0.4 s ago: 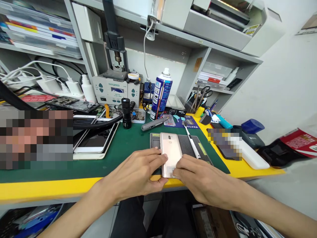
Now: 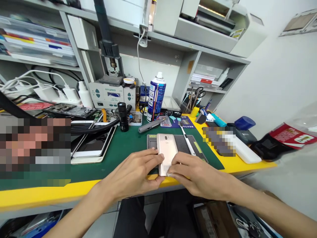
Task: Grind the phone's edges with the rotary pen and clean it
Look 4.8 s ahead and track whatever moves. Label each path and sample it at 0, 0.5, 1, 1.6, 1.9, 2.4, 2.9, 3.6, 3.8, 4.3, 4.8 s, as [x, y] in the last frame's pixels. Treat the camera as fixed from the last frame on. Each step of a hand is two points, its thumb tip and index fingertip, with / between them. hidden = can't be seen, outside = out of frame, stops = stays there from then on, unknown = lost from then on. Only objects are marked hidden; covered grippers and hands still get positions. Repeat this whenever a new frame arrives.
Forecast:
rose gold smartphone: [167, 153] [182, 141] [174, 128] [172, 126] [176, 125] [175, 129] [172, 136] [175, 138] [178, 139] [176, 141] [173, 140]
small white cleaning wipe: [168, 174] [194, 144] [185, 117] [171, 116] [173, 118] [192, 128] [186, 133] [187, 137] [200, 135] [196, 138] [184, 138]
left hand: [162, 176]/[166, 160] [172, 146]/[176, 143] [177, 125]/[174, 125] [184, 127]/[176, 130] [185, 124]/[178, 131] [184, 132]/[173, 141] [179, 136]/[173, 144] [179, 138]/[175, 146] [185, 139]/[183, 147] [182, 141]/[187, 146] [180, 140]/[180, 149]
right hand: [176, 175]/[170, 178] [200, 150]/[192, 149] [190, 119]/[184, 121] [177, 117]/[170, 121] [180, 119]/[174, 122] [197, 131]/[191, 131] [194, 136]/[186, 137] [195, 141]/[187, 141] [207, 138]/[200, 136] [197, 136]/[192, 138] [186, 136]/[187, 141]

